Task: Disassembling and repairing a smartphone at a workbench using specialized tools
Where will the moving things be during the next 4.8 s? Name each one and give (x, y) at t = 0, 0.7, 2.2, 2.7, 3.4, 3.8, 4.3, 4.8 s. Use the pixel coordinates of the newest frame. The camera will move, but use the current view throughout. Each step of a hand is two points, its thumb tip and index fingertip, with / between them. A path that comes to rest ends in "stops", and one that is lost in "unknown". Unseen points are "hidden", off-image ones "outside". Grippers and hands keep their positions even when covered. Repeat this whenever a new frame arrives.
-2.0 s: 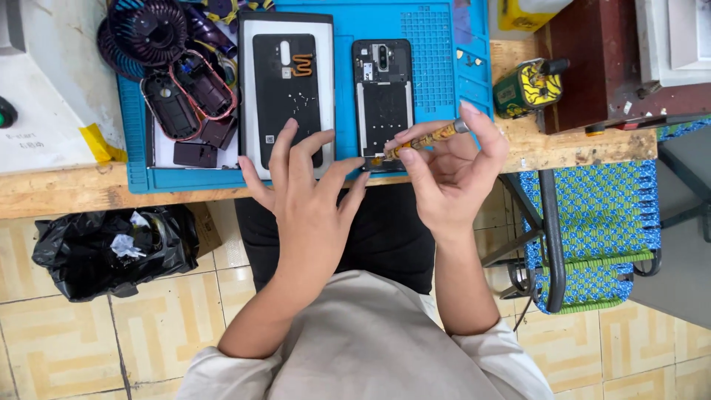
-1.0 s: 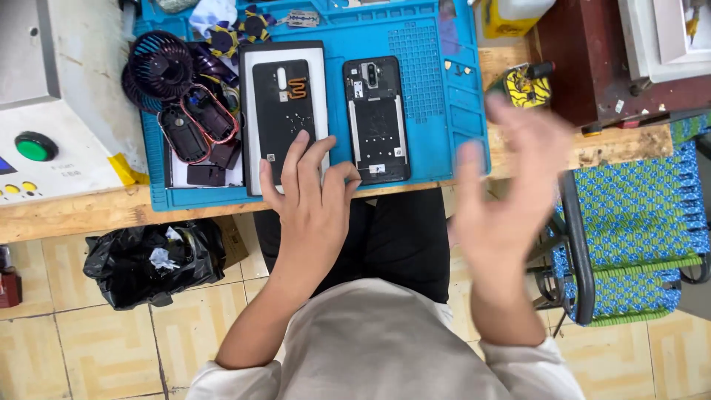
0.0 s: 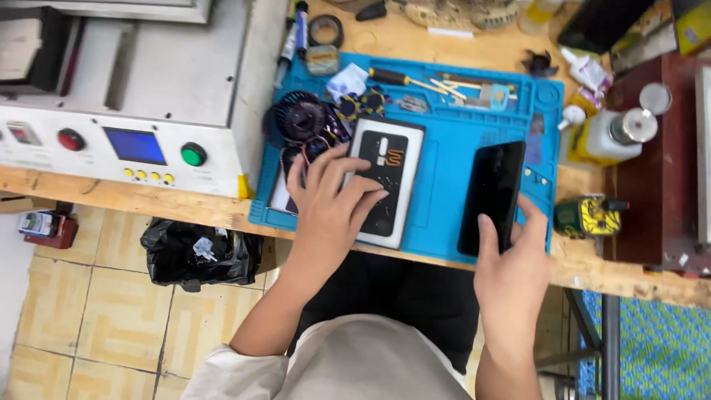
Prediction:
black smartphone body: (492, 198) (479, 291) hidden hidden (550, 338) (555, 345) (541, 335) (545, 326)
small needle-tip bottle of yellow liquid: (540, 13) (540, 13) hidden hidden (437, 247) (464, 309) (461, 301) (460, 295)
left hand: (384, 188)/(376, 185) (507, 106)/(548, 69) unknown
right hand: (486, 218)/(522, 199) (492, 320)/(489, 247) unknown

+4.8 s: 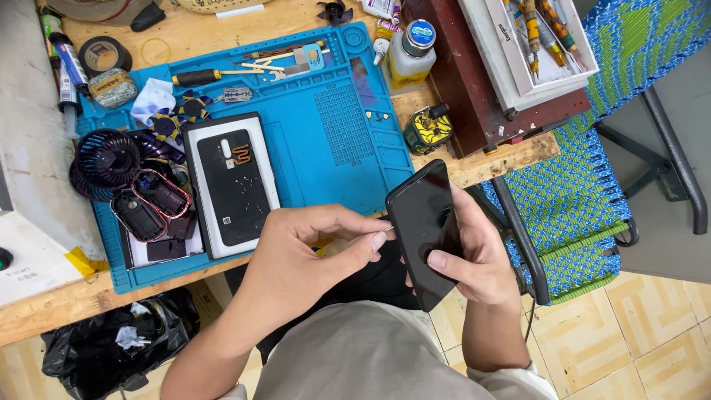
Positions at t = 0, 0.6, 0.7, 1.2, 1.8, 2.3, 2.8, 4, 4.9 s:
black smartphone body: (425, 233) (423, 229) (429, 226) (458, 211) (466, 216) (403, 203) (315, 208) (311, 198) (327, 185)
small needle-tip bottle of yellow liquid: (332, 247) (329, 269) (331, 268) outside outside stops
small SIM card tray: hidden hidden hidden hidden hidden hidden hidden (254, 189) (243, 256)
left hand: (380, 239)/(390, 230) (376, 235)/(376, 237) (379, 236)/(382, 231) outside outside (306, 26)/(304, 66) (261, 202)/(269, 193) (245, 187)/(256, 191) (228, 209)/(236, 218)
right hand: (431, 258)/(437, 180) (427, 254)/(438, 180) (430, 248)/(449, 171) (459, 227)/(487, 157) (465, 234)/(487, 169) (399, 217)/(421, 153) (313, 220)/(330, 155) (308, 210)/(327, 148) (325, 196)/(340, 140)

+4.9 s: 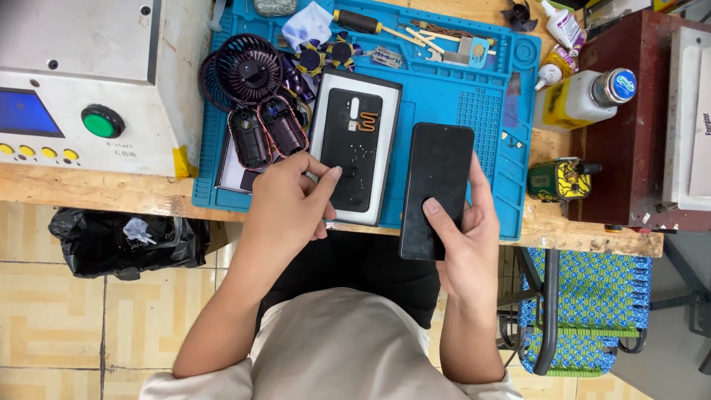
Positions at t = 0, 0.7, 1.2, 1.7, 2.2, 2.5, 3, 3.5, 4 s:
black smartphone body: (437, 191) (514, 185) (482, 164) (450, 139) (462, 137) (456, 129) (459, 128) (459, 128) (465, 131)
left hand: (338, 173)/(337, 184) (459, 125)/(592, 116) (449, 191)/(518, 60) (443, 170)/(494, 51) (469, 175)/(505, 68) (474, 164)/(488, 58) (473, 169)/(483, 55) (471, 172)/(483, 54) (471, 178)/(489, 61)
right hand: (433, 201)/(470, 152) (502, 196)/(531, 116) (531, 116)/(529, 33) (521, 221)/(495, 189) (447, 206)/(448, 189) (449, 198)/(449, 185) stops

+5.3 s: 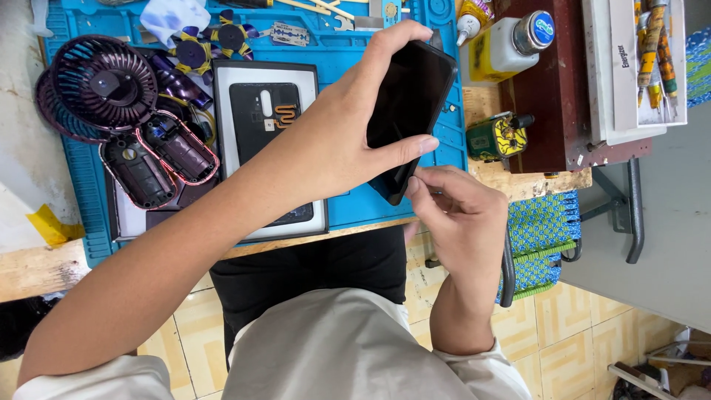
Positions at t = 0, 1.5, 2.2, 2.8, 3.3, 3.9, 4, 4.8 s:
black smartphone body: (409, 117) (408, 130) (434, 147) (439, 161) (448, 188) (439, 177) (437, 177) (442, 186)
left hand: (429, 147)/(426, 39) (416, 208)/(446, 58) (426, 211)/(464, 95) (422, 226)/(474, 111) (426, 234)/(478, 111) (398, 201)/(478, 111) (393, 199)/(479, 111) (389, 185)/(481, 118)
right hand: (410, 183)/(406, 179) (418, 172)/(419, 159) (465, 155)/(476, 123) (476, 170)/(484, 141) (489, 214)/(477, 171) (471, 202)/(467, 159) (470, 201)/(466, 160) (478, 196)/(484, 124)

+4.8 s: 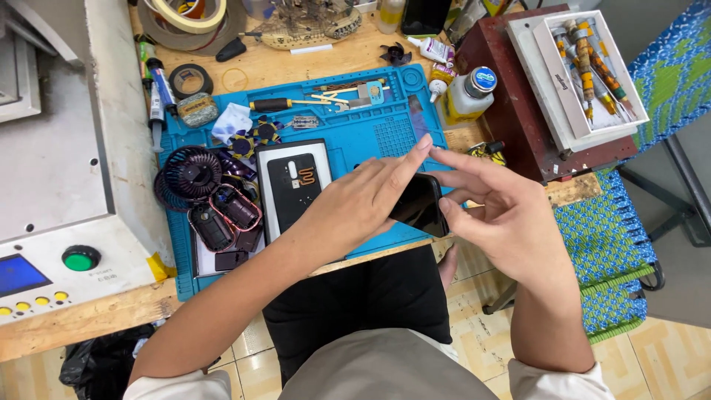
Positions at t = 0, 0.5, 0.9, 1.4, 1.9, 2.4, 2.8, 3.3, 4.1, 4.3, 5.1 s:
black smartphone body: (418, 204) (413, 207) (413, 206) (383, 188) (377, 178) (367, 171) (374, 172) (373, 178) (379, 193) stops
left hand: (388, 215)/(425, 149) (396, 193)/(431, 154) (385, 180)/(430, 147) (354, 170)/(394, 154) (359, 152)/(392, 152) (364, 147)/(380, 155) (353, 140)/(397, 118) (384, 162)/(388, 112) (383, 163)/(401, 127) stops
right hand: (444, 206)/(433, 153) (442, 202)/(438, 184) (444, 205)/(436, 194) (421, 215)/(423, 203) (418, 214)/(418, 200) (406, 216)/(402, 198) (404, 224)/(401, 204) (401, 217)/(399, 201) (400, 197)/(400, 180) (400, 191)/(401, 174) (400, 176)/(399, 163)

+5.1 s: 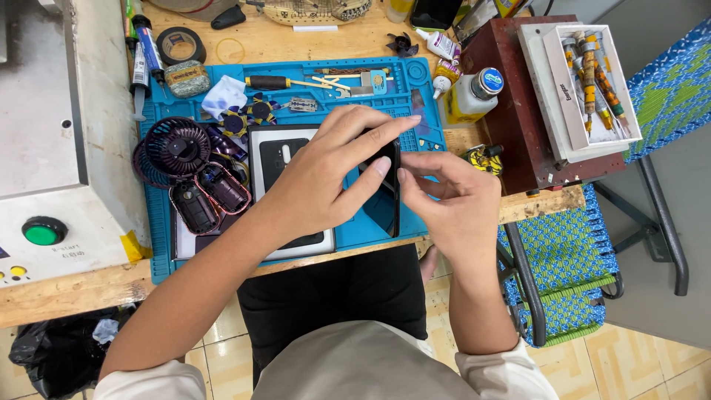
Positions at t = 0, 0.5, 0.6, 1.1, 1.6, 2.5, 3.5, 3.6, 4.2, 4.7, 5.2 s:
black smartphone body: (383, 187) (387, 171) (386, 171) (393, 170) (410, 189) (425, 203) (421, 214) (420, 213) (412, 206) (389, 182) (385, 177)
left hand: (387, 159)/(415, 121) (417, 189)/(419, 114) (410, 186)/(380, 82) (409, 210)/(398, 88) (422, 225)/(426, 113) (434, 235)/(428, 116) (374, 222)/(429, 160) (374, 221)/(429, 161) (358, 199)/(429, 157) (392, 145)/(420, 148) (396, 138)/(411, 148)
right hand: (402, 172)/(403, 158) (412, 163)/(415, 136) (413, 162)/(410, 133) (423, 189)/(425, 176) (441, 210)/(442, 167) (447, 195)/(418, 167) (461, 219)/(451, 209) (462, 223)/(453, 205) (457, 220)/(451, 206) (419, 221)/(417, 203) (409, 218)/(405, 196)

